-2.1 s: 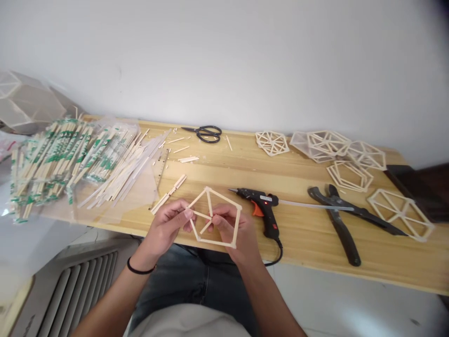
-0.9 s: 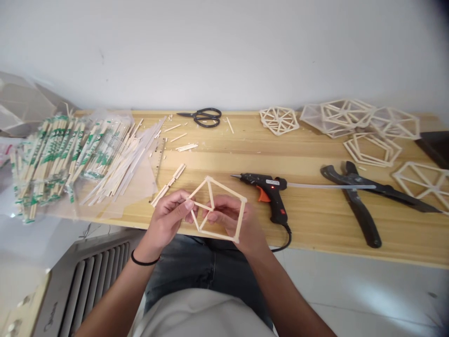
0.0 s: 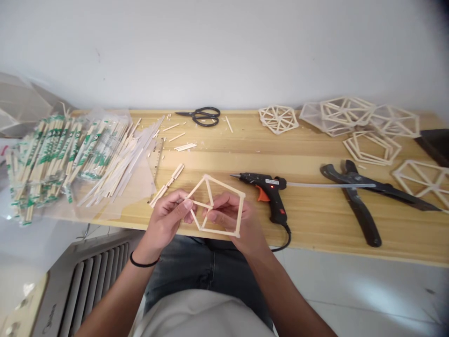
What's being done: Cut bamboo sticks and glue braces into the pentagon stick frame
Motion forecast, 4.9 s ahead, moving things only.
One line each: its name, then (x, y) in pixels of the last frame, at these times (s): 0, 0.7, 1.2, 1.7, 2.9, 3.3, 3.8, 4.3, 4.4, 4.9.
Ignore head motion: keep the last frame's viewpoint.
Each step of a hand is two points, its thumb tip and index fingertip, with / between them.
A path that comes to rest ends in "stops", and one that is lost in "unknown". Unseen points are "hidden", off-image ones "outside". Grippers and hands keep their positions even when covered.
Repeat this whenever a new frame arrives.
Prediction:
pentagon bamboo stick frame with three braces: (214, 207) (213, 205) (212, 203) (212, 202) (212, 200) (212, 200) (211, 198) (211, 199) (211, 198) (206, 201)
right hand: (201, 215)/(210, 211) (202, 219)/(212, 212) (203, 216)/(210, 211) (203, 213)/(209, 210) (206, 209)/(207, 207) (204, 210)/(207, 208) (205, 207)/(206, 206) (204, 208)/(204, 209) (204, 206)/(203, 207) (227, 191)/(205, 212)

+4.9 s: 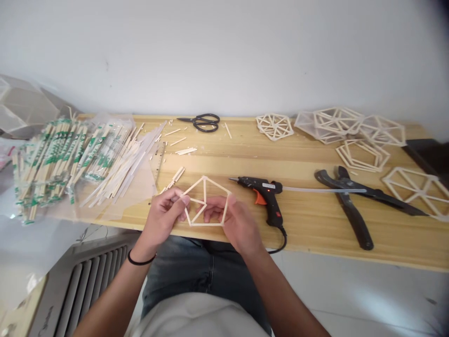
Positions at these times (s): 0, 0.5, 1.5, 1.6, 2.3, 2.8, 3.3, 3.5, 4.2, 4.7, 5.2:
pentagon bamboo stick frame with three braces: (206, 203) (206, 205) (211, 207) (215, 203) (224, 199) (222, 200) (218, 199) (218, 200) (220, 199) (219, 200) (218, 202)
left hand: (189, 195)/(185, 209) (189, 199)/(183, 212) (190, 202)/(191, 206) (187, 200)/(192, 202) (201, 210)/(198, 213) (200, 211)/(196, 217) (200, 213)/(189, 220) (200, 214)/(190, 220) (200, 214)/(194, 219) (201, 219)/(195, 222) (203, 224)/(197, 231)
right hand: (226, 193)/(205, 213) (200, 205)/(201, 215) (200, 208)/(207, 214) (205, 202)/(210, 212) (217, 197)/(217, 205) (214, 201)/(216, 207) (211, 199)/(214, 207) (210, 199)/(213, 206) (212, 198)/(214, 205) stops

